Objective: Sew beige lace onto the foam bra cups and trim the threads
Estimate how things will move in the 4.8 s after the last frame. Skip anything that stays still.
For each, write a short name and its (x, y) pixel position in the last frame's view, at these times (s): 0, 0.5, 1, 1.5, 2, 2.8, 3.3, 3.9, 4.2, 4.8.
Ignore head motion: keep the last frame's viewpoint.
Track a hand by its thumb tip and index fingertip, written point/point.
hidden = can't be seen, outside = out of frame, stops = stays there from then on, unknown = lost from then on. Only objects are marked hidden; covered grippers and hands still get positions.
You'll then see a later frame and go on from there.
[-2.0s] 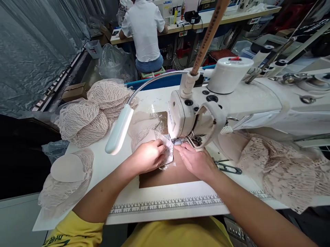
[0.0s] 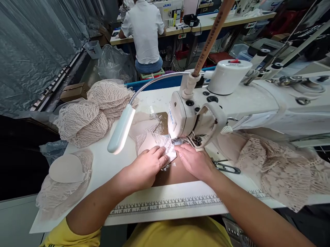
beige lace-covered foam bra cup: (156, 148) (158, 146) (157, 148) (157, 147) (154, 148) (152, 141) (152, 139) (149, 133) (149, 132) (163, 184)
black metal thread snips: (226, 168) (226, 168) (226, 168) (226, 168) (226, 168) (226, 168) (226, 168) (226, 168) (226, 168) (210, 166)
left hand: (157, 168)/(170, 158) (168, 148)/(157, 155) (168, 168)/(164, 164) (170, 157)/(160, 164) (171, 160)/(174, 152) (168, 154)/(173, 146) (166, 155)/(174, 151) (163, 147)/(172, 142) (162, 146)/(170, 140) (163, 195)/(171, 185)
right hand: (182, 152)/(174, 149) (175, 156)/(173, 146) (177, 157)/(176, 160) (176, 157)/(175, 160) (179, 160)/(178, 163) (181, 156)/(174, 152) (182, 156)/(176, 155) (181, 154)/(172, 146) (180, 154)/(172, 147) (216, 171)/(207, 162)

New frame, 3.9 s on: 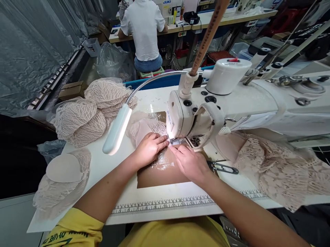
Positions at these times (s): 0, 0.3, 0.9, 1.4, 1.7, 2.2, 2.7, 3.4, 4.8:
beige lace-covered foam bra cup: (147, 132) (146, 134) (158, 200) (159, 193) (156, 201) (152, 204) (157, 204) (164, 213) (159, 209)
beige lace-covered foam bra cup: (139, 117) (139, 117) (139, 117) (139, 117) (139, 117) (139, 117) (139, 117) (139, 117) (149, 142)
black metal thread snips: (225, 168) (225, 168) (208, 167) (214, 163) (201, 163) (174, 162) (175, 161) (183, 164) (163, 186)
left hand: (161, 146)/(170, 142) (161, 146)/(169, 139) (160, 196)/(168, 185) (163, 163)/(162, 155) (165, 164)/(164, 162) (166, 169)/(168, 168) (168, 171)/(169, 170) (151, 177)/(155, 166) (151, 140)/(150, 130)
right hand: (179, 154)/(170, 146) (178, 154)/(170, 147) (214, 171)/(205, 162) (218, 166)/(207, 158) (191, 165)/(180, 154) (169, 166)/(165, 159) (170, 163)/(167, 160) (179, 175)/(181, 173) (168, 183)/(159, 180)

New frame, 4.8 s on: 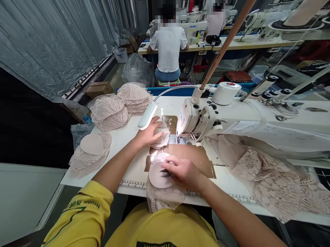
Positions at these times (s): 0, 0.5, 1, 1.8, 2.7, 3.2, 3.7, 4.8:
beige lace-covered foam bra cup: (164, 178) (181, 182) (186, 187) stops
beige lace-covered foam bra cup: (159, 138) (150, 159) (150, 165) (151, 172) (149, 167) (153, 165) (152, 164) (156, 167)
black metal thread snips: (167, 172) (181, 154) (172, 151) (175, 153) (174, 160) (176, 152) stops
left hand: (162, 135)/(163, 127) (156, 144)/(154, 144) (162, 154)/(164, 142) (167, 154)/(167, 155) (151, 154)/(150, 154) (166, 152)/(163, 153) (167, 150)/(165, 153) (167, 153)/(162, 154)
right hand: (172, 170)/(164, 167) (174, 156)/(172, 148) (167, 153)/(169, 157) (170, 155)/(167, 151) (168, 157)/(172, 163) (169, 151)/(167, 151) (170, 152)/(167, 148) (167, 150)/(167, 152)

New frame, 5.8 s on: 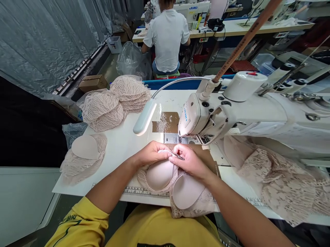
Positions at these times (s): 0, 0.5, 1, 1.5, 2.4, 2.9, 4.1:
beige lace-covered foam bra cup: (190, 193) (190, 193) (190, 193) (190, 193) (190, 193) (178, 184) hidden
beige lace-covered foam bra cup: (158, 174) (166, 157) (165, 147) (164, 142) (163, 137) (150, 157) hidden
black metal thread snips: (178, 156) (187, 154) (183, 154) (183, 155) (201, 157) (195, 169) (178, 161)
left hand: (172, 154)/(172, 157) (167, 139)/(170, 135) (176, 153)/(181, 143) (174, 151)/(180, 142) (172, 146)/(178, 137) (146, 151)/(152, 144) (116, 128)/(114, 114)
right hand: (172, 155)/(178, 155) (188, 155)/(179, 147) (189, 156)/(180, 148) (184, 155)/(180, 146) (195, 160)/(194, 156) (185, 170)/(182, 169) (180, 158)/(173, 156)

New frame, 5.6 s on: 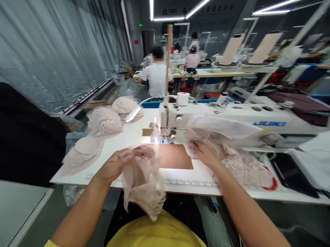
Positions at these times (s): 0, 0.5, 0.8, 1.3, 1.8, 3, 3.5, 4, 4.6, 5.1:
black metal thread snips: (195, 145) (162, 160) (155, 161) (162, 163) (174, 156) (200, 160) stops
beige lace cup with mesh lining: (143, 184) (134, 183) (139, 185) (139, 178) (142, 178) (168, 186) (174, 202) (184, 168) (153, 193) (158, 198)
small pale pink mesh cup piece: (142, 152) (135, 151) (141, 150) (141, 150) (141, 150) (141, 150) (149, 146) (118, 144) stops
left hand: (135, 154)/(143, 155) (145, 165)/(145, 164) (148, 168)/(151, 163) (149, 162)/(149, 156) (144, 156)/(146, 157) (167, 182)/(168, 165) (153, 157)/(153, 154) (146, 174)/(146, 153) (136, 210)/(158, 185) (150, 184)/(143, 195)
right hand: (190, 143)/(188, 147) (158, 159)/(155, 162) (148, 161)/(153, 169) (153, 156)/(157, 164) (167, 152)/(164, 153) (171, 171)/(167, 166) (176, 185)/(171, 179) (171, 189)/(172, 194) (159, 190)/(159, 193) (158, 187)/(162, 172)

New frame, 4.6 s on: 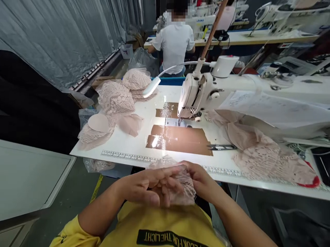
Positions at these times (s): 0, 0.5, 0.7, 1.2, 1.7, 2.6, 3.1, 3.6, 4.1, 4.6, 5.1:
beige lace cup with mesh lining: (174, 180) (177, 183) (173, 178) (173, 176) (174, 174) (178, 164) (180, 162) (179, 156) (154, 118) (165, 129) (165, 129)
left hand: (161, 199)/(181, 172) (169, 169)/(161, 178) (163, 159)/(161, 168) (165, 164)/(164, 171) (171, 180)/(171, 157) (173, 154)/(171, 161) (166, 148)/(168, 148) (184, 147)/(179, 153) (163, 121)/(160, 126) (181, 141)/(173, 145) (177, 129)/(180, 127)
right hand: (180, 176)/(179, 178) (178, 173)/(182, 158) (182, 176)/(178, 181) (183, 175)/(181, 175) (177, 173)/(179, 175) (181, 154)/(179, 151) (183, 148)/(185, 156) (183, 145)/(185, 152) (193, 136)/(191, 141) (183, 138)/(179, 139) (186, 133)/(178, 130)

